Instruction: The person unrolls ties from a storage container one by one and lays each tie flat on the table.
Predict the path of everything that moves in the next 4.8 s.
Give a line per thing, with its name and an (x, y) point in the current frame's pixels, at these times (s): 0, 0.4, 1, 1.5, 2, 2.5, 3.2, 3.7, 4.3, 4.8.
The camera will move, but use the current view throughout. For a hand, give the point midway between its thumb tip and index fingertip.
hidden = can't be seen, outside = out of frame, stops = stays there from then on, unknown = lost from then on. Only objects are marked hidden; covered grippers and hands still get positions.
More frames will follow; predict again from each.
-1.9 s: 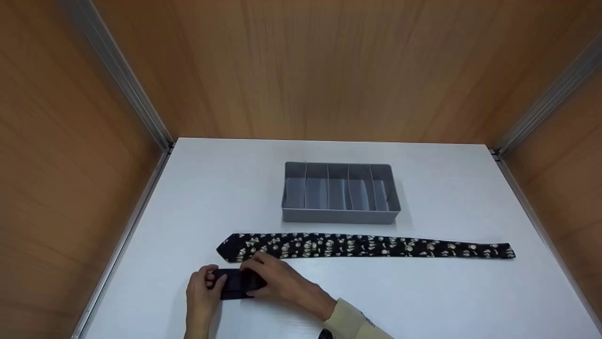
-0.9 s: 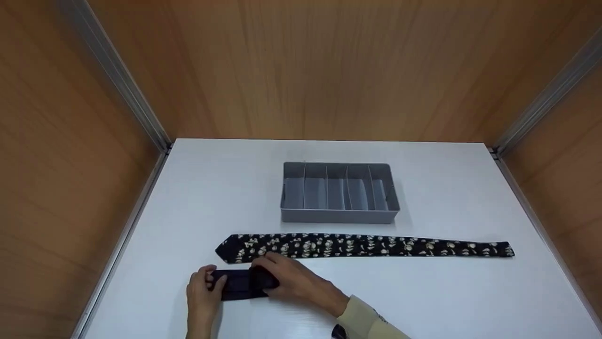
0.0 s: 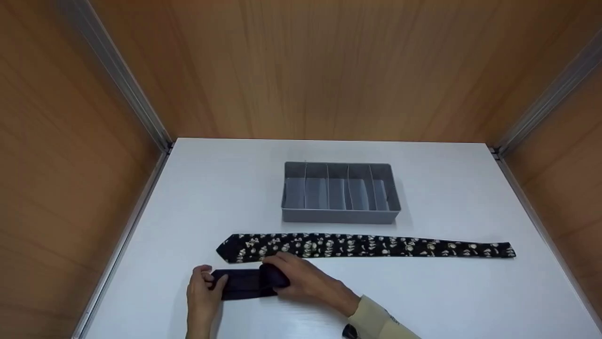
dark purple tie: (248, 283) (252, 283) (255, 283) (257, 283) (260, 282) (263, 282) (269, 282) (273, 281) (277, 281) (281, 281)
right hand: (265, 275) (271, 276) (278, 278) (282, 277) (288, 277) (292, 277) (305, 276) (314, 275) (326, 274) (332, 274)

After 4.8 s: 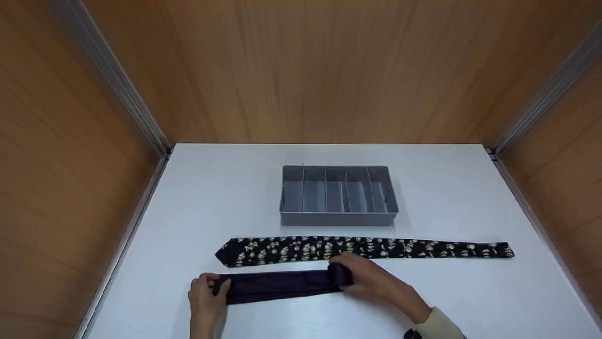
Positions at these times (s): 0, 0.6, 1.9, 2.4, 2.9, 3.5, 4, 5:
dark purple tie: (280, 284) (285, 283) (293, 284) (297, 284) (304, 283) (309, 283) (310, 283) (318, 282)
right hand: (331, 277) (339, 275) (356, 275) (365, 276) (375, 276) (386, 276) (391, 276) (405, 278)

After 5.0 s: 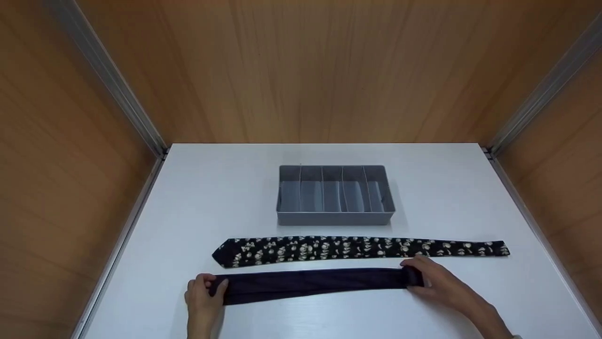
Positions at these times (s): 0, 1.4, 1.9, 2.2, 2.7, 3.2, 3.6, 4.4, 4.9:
dark purple tie: (315, 282) (327, 281) (331, 281) (332, 280) (335, 280) (336, 280) (339, 280) (344, 280) (349, 279)
right hand: (401, 277) (424, 281) (431, 282) (433, 282) (438, 282) (445, 282) (451, 281) (461, 282) (471, 283)

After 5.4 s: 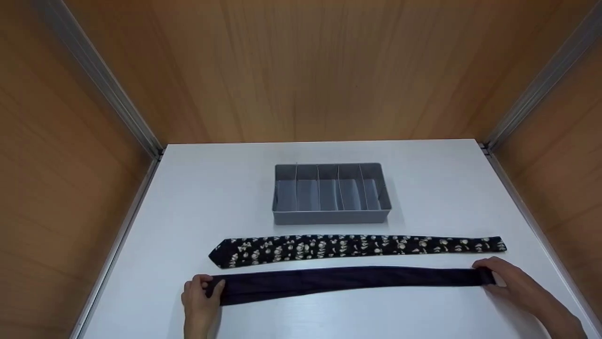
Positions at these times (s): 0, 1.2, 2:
right hand: (475, 278) (484, 280) (493, 279)

